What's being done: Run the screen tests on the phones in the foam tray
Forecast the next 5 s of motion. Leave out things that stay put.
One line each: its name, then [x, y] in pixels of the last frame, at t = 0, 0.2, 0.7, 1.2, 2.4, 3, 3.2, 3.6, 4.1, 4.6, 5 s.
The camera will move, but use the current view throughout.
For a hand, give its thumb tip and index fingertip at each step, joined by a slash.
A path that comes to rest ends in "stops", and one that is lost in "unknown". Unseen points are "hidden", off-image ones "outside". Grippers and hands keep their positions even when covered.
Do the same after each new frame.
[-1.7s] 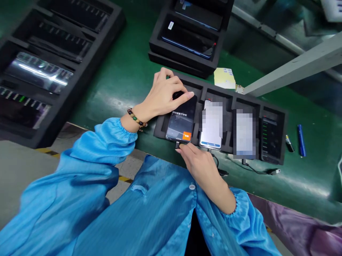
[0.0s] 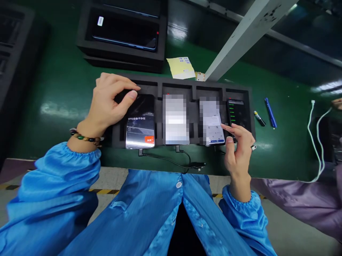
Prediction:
short black USB adapter cable: [221, 151] [221, 151] [221, 151] [221, 151] [221, 151] [221, 151] [221, 151] [221, 151] [221, 151] [240, 150] [238, 154]
left hand: [136, 95]/[141, 92] [153, 114]/[159, 105] [172, 135]/[185, 123] [168, 124]/[178, 110] [112, 74]/[124, 78] [125, 85]/[132, 85] [127, 87]/[135, 90] [134, 91]/[135, 94] [129, 86]/[135, 89] [147, 129]/[153, 126] [175, 166]/[183, 156]
right hand: [228, 138]/[224, 127] [226, 136]/[221, 124] [245, 138]/[241, 126] unknown

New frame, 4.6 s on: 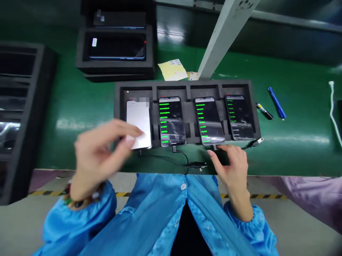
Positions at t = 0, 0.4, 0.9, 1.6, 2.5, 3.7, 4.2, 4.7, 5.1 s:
short black USB adapter cable: [188, 161] [188, 161] [188, 161] [175, 151] [178, 163] [262, 105] [262, 109] [262, 115] [259, 114]
short black USB adapter cable: [240, 148] [238, 153] [270, 122] [266, 105] stops
blue pen: [277, 103] [277, 103] [273, 96] [279, 88] stops
left hand: [137, 134]/[144, 131] [168, 168]/[178, 158] [174, 153]/[173, 150] [176, 162]/[173, 156] [113, 74]/[123, 79] [99, 68]/[114, 77] [133, 159]/[139, 151] [128, 155]/[136, 146] [128, 153]/[135, 145]
right hand: [210, 153]/[217, 151] [211, 152]/[212, 152] [275, 93]/[266, 94] [167, 163]/[176, 159] [173, 155]/[171, 159] [249, 94]/[257, 99] unknown

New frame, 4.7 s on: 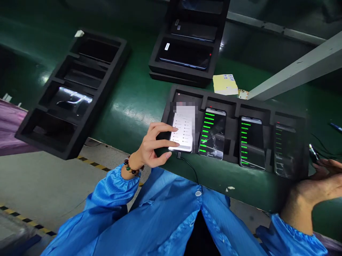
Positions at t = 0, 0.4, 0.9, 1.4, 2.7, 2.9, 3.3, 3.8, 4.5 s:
short black USB adapter cable: [193, 171] [193, 171] [193, 171] [193, 171] [193, 171] [183, 162] [182, 161] [181, 161] [178, 168]
left hand: [170, 152]/[178, 146] [170, 150]/[179, 145] [174, 140]/[178, 119] [165, 139]/[175, 136] [161, 140]/[158, 146] [171, 144]/[170, 138] [168, 135]/[174, 130] [169, 133]/[178, 124] [172, 142]/[176, 128]
right hand: outside/[334, 167] outside/[325, 163] stops

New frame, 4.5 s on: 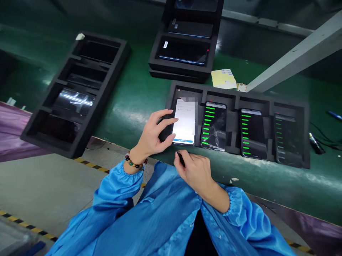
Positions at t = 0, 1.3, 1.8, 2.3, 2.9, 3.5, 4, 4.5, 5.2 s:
short black USB adapter cable: [182, 159] [185, 151] [187, 153] [191, 154] stops
left hand: [175, 135]/[178, 121] [191, 103]/[190, 94] [189, 103]/[187, 98] [187, 103]/[187, 99] [181, 108]/[187, 97] [183, 105]/[187, 97] [183, 104]/[186, 98] [185, 106]/[186, 99] [182, 104]/[186, 98]

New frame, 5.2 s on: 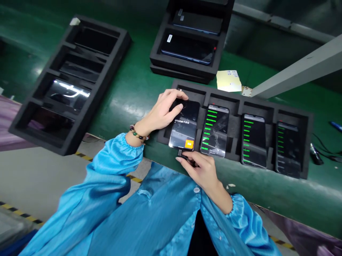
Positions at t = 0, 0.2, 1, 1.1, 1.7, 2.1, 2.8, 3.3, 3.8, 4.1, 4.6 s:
left hand: [183, 106]/[188, 100] [184, 106]/[188, 98] [187, 131]/[192, 100] [185, 143]/[194, 105] [183, 127]/[189, 120] [182, 131]/[190, 128] [179, 125]/[191, 118] [176, 112]/[183, 107] [176, 112]/[183, 107] [177, 112]/[181, 102] [175, 114]/[175, 94]
right hand: [179, 158]/[181, 156] [180, 158]/[179, 156] [180, 159]/[181, 156] [180, 159]/[181, 156] [180, 159]/[181, 156] [180, 159]/[181, 156] [179, 159]/[181, 156] [180, 158]/[181, 155] [179, 158]/[180, 156] [175, 156]/[182, 158] [173, 153]/[183, 160]

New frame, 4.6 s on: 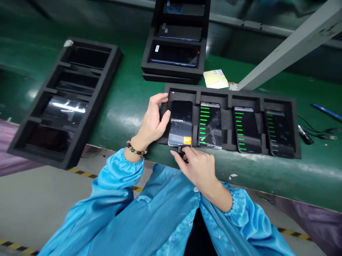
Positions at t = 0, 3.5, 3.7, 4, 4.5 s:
black foam tray with four lit phones: [227, 123] outside outside outside outside
short black USB adapter cable: [183, 156] [169, 111] stops
short black USB adapter cable: [316, 134] hidden hidden [310, 137] [313, 136]
short black USB adapter cable: [313, 128] hidden hidden [301, 113] [300, 123]
blue pen: [327, 112] [327, 112] [327, 112] [336, 120] [325, 115]
black marker with yellow label: [305, 134] hidden hidden hidden [281, 118]
left hand: [170, 113]/[168, 95] [319, 96]/[308, 118] [334, 128]/[331, 115] [328, 138]/[324, 124] [309, 127]/[306, 129]
right hand: [173, 151]/[184, 157] outside outside outside outside

